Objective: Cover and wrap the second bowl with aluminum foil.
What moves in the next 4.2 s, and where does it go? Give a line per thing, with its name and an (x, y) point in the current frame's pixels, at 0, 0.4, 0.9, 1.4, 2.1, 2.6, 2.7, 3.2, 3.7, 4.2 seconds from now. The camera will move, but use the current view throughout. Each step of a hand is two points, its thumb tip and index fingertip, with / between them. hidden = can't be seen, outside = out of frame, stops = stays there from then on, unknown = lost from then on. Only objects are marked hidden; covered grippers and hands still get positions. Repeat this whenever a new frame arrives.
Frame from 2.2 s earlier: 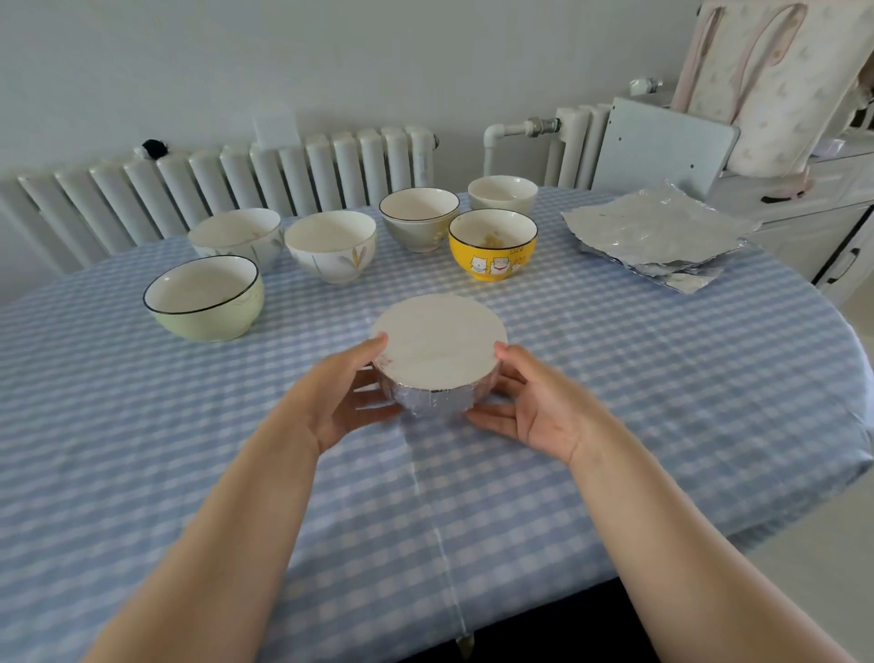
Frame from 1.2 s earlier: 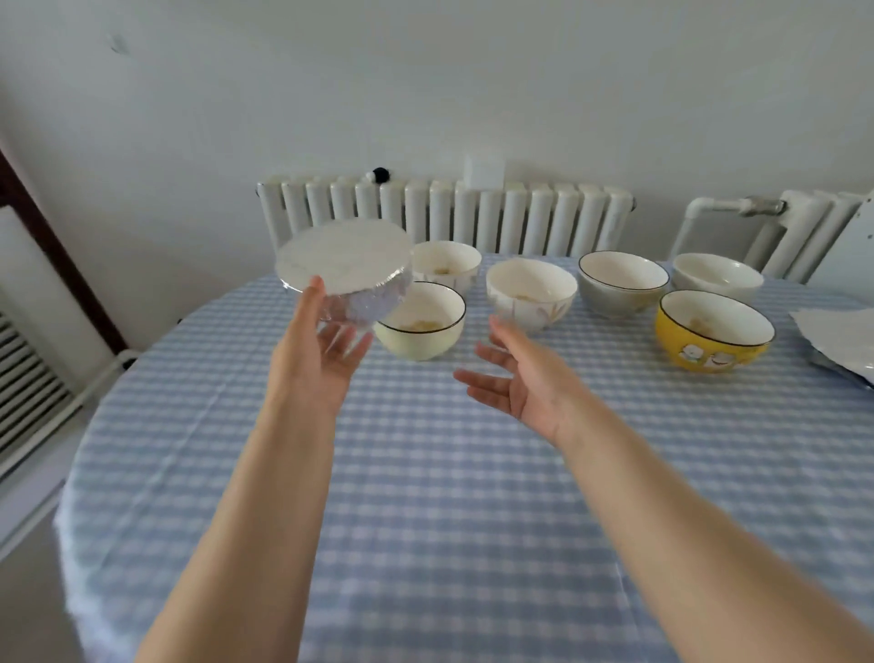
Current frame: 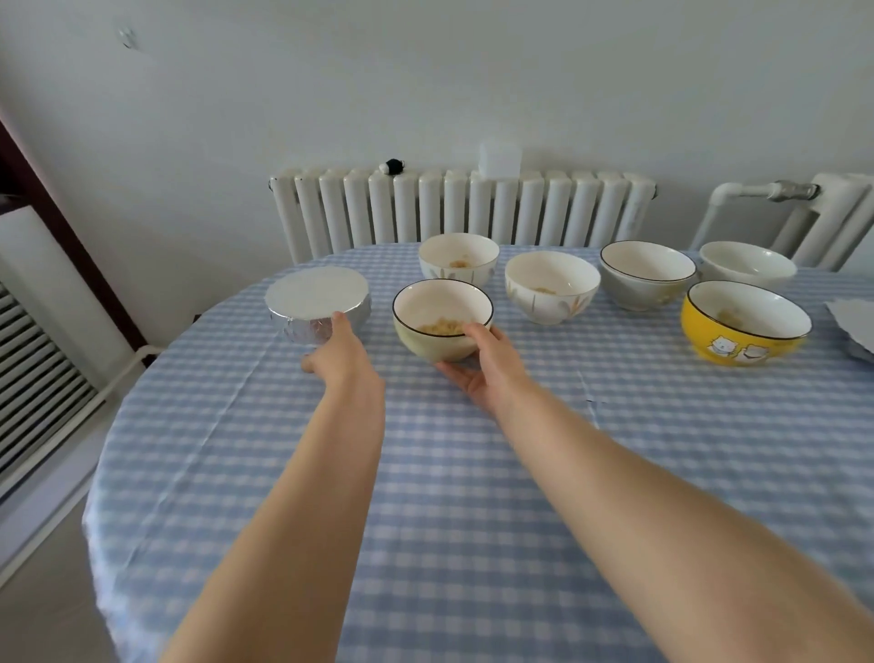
pale green bowl with black rim: (442, 320) (539, 379) (677, 441) (680, 440) (679, 438) hidden hidden hidden hidden hidden
aluminum foil sheet: (855, 321) (855, 321) (855, 321) outside outside (770, 421) (767, 434) (712, 431) (738, 453) (764, 461)
left hand: (341, 313)/(332, 345) (481, 350)/(504, 343) (607, 394)/(641, 389) (631, 386)/(653, 385) (628, 384)/(655, 388) (572, 300)/(622, 337) (598, 335)/(603, 356) (601, 353)/(584, 292) (711, 435)/(675, 374) (752, 480)/(679, 374)
right hand: (458, 325)/(461, 321) (567, 393)/(558, 381) (796, 413)/(789, 432) outside outside (668, 471)/(655, 461) (643, 501)/(645, 476) (693, 421)/(677, 380) (702, 425)/(695, 376) (702, 430)/(674, 364)

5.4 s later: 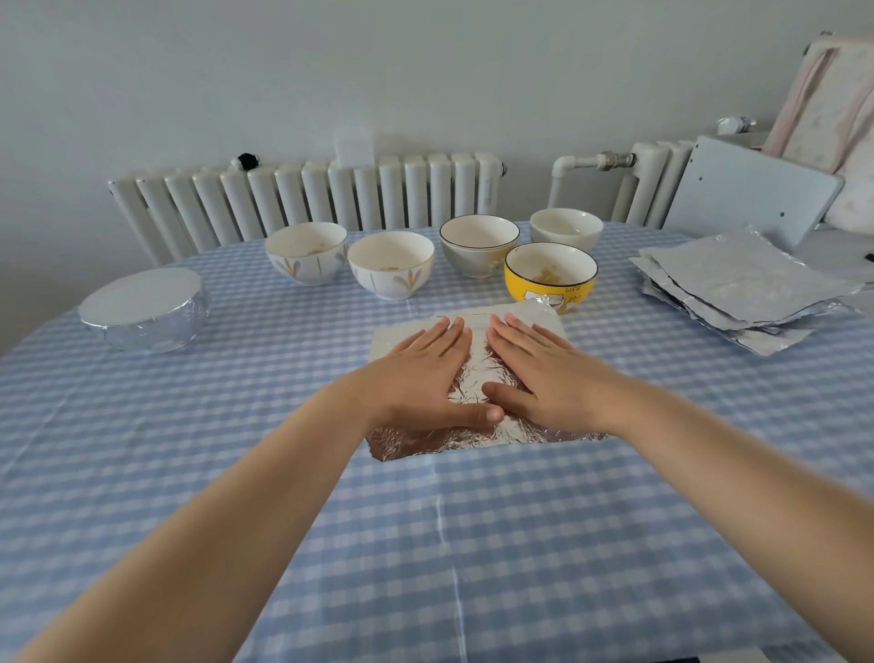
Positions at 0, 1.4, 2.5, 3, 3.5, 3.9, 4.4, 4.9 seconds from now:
left hand: (499, 414)/(470, 326) (519, 414)/(482, 327) (478, 325)/(480, 323) (437, 318)/(462, 324) (483, 371)/(480, 311) (486, 451)/(476, 361) (485, 375)/(474, 312) (467, 350)/(473, 321)
right hand: (482, 384)/(485, 322) (502, 328)/(487, 324) (498, 341)/(485, 324) (502, 341)/(484, 324) (499, 340)/(484, 326) (503, 341)/(485, 329) (493, 334)/(483, 325) (464, 415)/(479, 332)

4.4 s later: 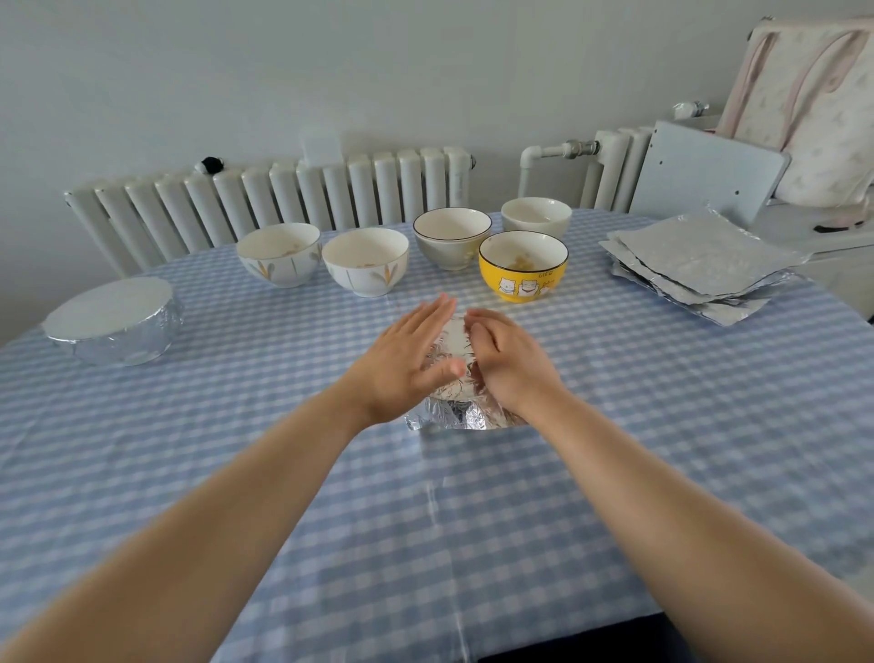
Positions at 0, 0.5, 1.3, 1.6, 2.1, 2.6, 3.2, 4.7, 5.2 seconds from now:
aluminum foil sheet: (457, 372) (463, 374) (475, 371) (470, 386) (475, 400) (476, 397) (473, 396) (471, 382) (467, 379)
left hand: (466, 359)/(452, 301) (447, 338)/(452, 310) (464, 330)/(463, 303) (473, 342)/(481, 320) (483, 347)/(497, 324) (478, 347)/(499, 324) (477, 347)/(497, 325) (471, 329)/(462, 320) (489, 351)/(469, 319)
right hand: (472, 320)/(462, 313) (448, 400)/(459, 319) (501, 339)/(492, 320) (510, 366)/(491, 340) (501, 341)/(494, 333) (503, 348)/(494, 368) (498, 347)/(494, 364) (499, 333)/(485, 366) (501, 339)/(497, 371)

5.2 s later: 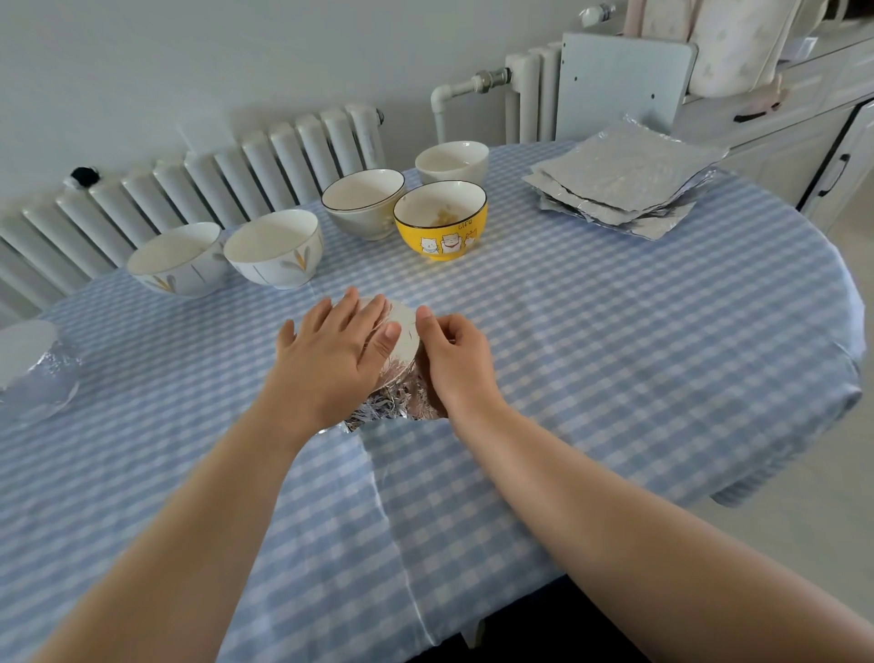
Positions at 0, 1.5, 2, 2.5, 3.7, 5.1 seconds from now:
left hand: (398, 324)/(384, 291) (385, 319)/(382, 292) (405, 340)/(368, 296) (415, 373)/(351, 290) (415, 367)/(352, 292) (409, 377)/(339, 291)
right hand: (419, 306)/(421, 341) (426, 289)/(432, 312) (401, 321)/(409, 318) (419, 310)/(420, 338) (418, 306)/(410, 318) (423, 317)/(417, 344)

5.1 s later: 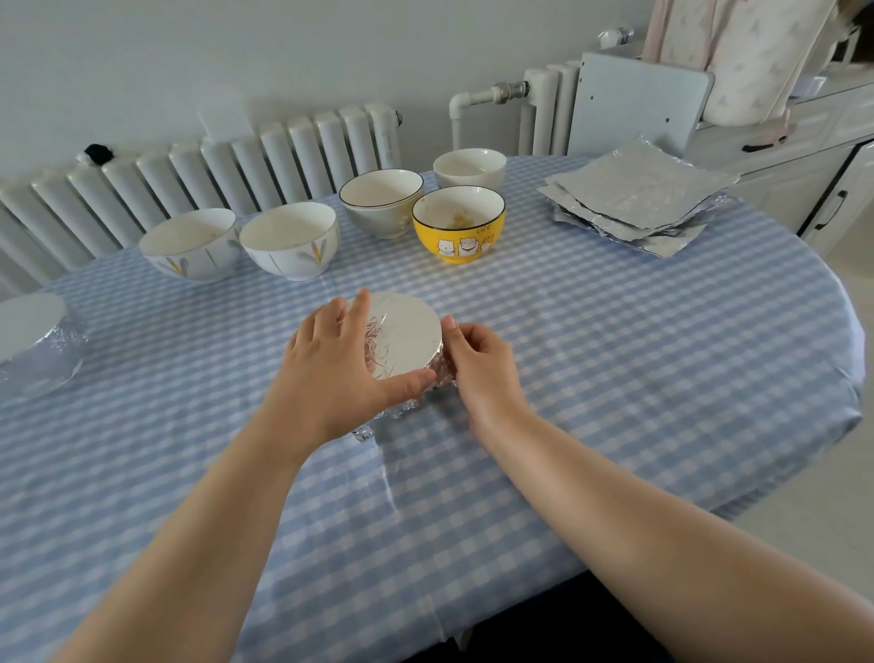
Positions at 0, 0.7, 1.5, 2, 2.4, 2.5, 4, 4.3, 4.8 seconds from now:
pale green bowl with black rim: (382, 351) (362, 352) (358, 351) (359, 349) (365, 355) (367, 354) (353, 353) stops
aluminum foil sheet: (397, 343) (374, 342) (372, 339) (368, 338) (376, 342) (379, 343) (362, 341) stops
left hand: (431, 374)/(362, 286) (395, 366)/(328, 288) (387, 363)/(332, 287) (387, 362)/(333, 289) (400, 367)/(341, 286) (400, 368)/(343, 285) (375, 362)/(326, 298) stops
right hand: (443, 317)/(434, 343) (418, 310)/(413, 321) (425, 347)/(407, 326) (406, 317)/(398, 317) (426, 339)/(416, 319) (426, 336)/(416, 320) (402, 300)/(405, 329) (404, 311)/(398, 315) (390, 348)/(391, 326)

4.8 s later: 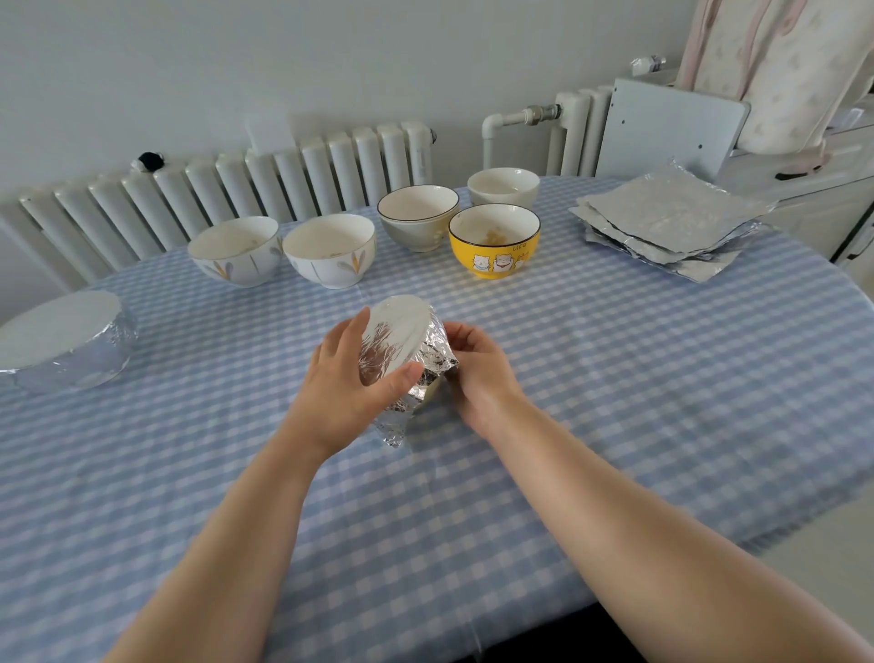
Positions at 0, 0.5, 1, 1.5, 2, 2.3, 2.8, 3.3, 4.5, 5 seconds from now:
pale green bowl with black rim: (391, 361) (394, 356) (393, 355) (393, 354) (390, 353) (390, 352) (399, 355) (424, 362) (419, 364) (424, 371)
aluminum foil sheet: (400, 349) (403, 342) (399, 342) (399, 343) (398, 341) (398, 339) (409, 344) (433, 351) (421, 357) (429, 364)
left hand: (417, 368)/(366, 307) (423, 352)/(363, 302) (419, 348)/(363, 304) (427, 352)/(369, 301) (421, 349)/(365, 307) (419, 345)/(366, 307) (438, 354)/(379, 299) (485, 379)/(404, 298) (383, 308)/(408, 308) (395, 315)/(388, 302)
right hand: (427, 358)/(429, 337) (459, 297)/(445, 303) (426, 322)/(435, 334) (439, 307)/(443, 334) (443, 324)/(449, 325) (456, 345)/(452, 326) (454, 325)/(454, 337) (505, 348)/(490, 346) (481, 333)/(452, 323) (472, 326)/(454, 315)

